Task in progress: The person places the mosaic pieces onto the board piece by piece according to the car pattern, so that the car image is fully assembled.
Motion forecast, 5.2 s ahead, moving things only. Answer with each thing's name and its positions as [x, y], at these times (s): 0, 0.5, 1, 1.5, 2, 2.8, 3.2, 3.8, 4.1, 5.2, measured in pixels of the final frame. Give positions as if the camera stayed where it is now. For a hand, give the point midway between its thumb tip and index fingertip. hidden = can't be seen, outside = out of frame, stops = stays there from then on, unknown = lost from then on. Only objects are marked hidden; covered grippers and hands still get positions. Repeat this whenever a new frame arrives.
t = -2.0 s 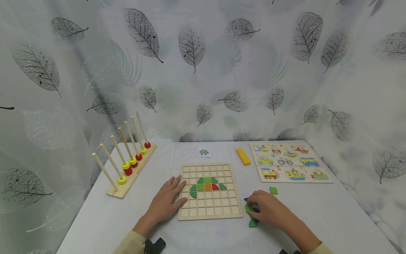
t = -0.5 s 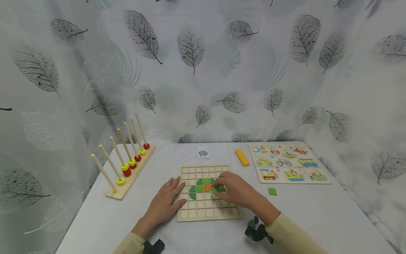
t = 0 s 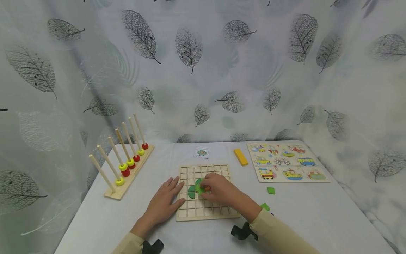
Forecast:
light green square tile: [265, 207] [265, 207] [265, 207] [265, 207] [265, 207] [265, 207] [265, 207] [264, 204] [263, 203] [249, 192]
right hand: [203, 193] [200, 196] [200, 196] [200, 196] [212, 191] [252, 190] [263, 199] [266, 204] [265, 205] [251, 195]

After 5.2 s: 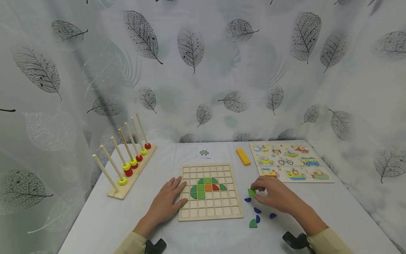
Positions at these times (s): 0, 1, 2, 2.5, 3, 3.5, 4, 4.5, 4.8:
light green square tile: [252, 192] [224, 187] [210, 193] stops
right hand: [253, 195] [227, 190] [211, 195] [210, 196] [210, 195] [225, 186] [256, 179] [278, 189] [277, 192]

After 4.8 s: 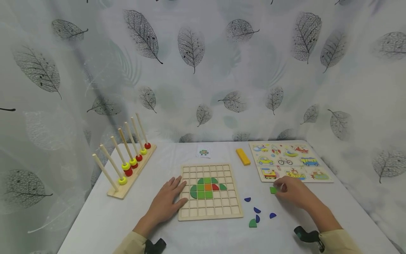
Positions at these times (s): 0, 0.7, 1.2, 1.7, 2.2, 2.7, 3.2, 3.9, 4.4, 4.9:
light green square tile: [273, 190] [268, 189] [255, 185] [240, 184] [224, 186] [217, 193] stops
right hand: [277, 192] [270, 192] [257, 186] [243, 186] [228, 188] [219, 194] [218, 195] [228, 189] [250, 189] [256, 209]

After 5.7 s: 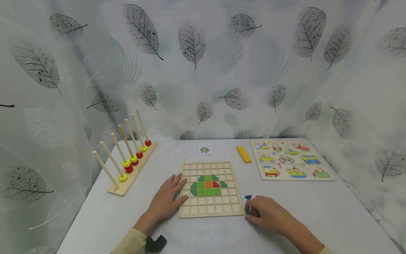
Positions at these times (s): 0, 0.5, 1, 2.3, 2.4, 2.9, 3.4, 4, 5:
dark green quarter-circle tile: [248, 213] [249, 214] [248, 213] [234, 189] [232, 188] [226, 189] stops
right hand: [248, 218] [250, 218] [249, 217] [235, 193] [233, 192] [226, 193] [226, 193] [227, 193] [235, 188]

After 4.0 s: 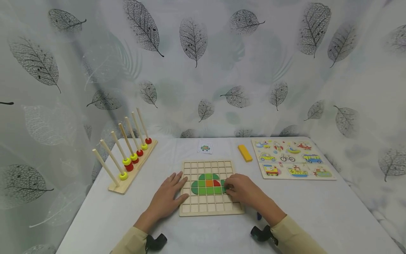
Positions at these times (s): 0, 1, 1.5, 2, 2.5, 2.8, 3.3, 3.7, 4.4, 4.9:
blue semicircle tile: [249, 196] [249, 196] [249, 196] [249, 196] [248, 194] [243, 190] [226, 191] [220, 195] [219, 199] [218, 199]
right hand: [227, 192] [235, 187] [251, 191] [251, 200] [250, 197] [245, 193] [228, 194] [222, 199] stops

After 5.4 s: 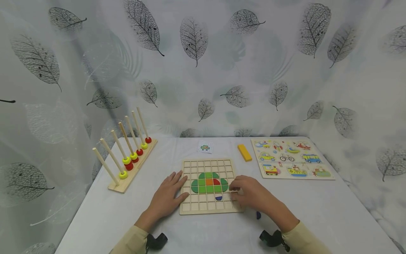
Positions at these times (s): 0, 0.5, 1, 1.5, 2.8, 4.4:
blue semicircle tile: [258, 206] [258, 206] [259, 205] [260, 205] [243, 193] [219, 193]
right hand: [232, 195] [254, 195] [260, 207] [259, 204] [245, 195] [221, 195]

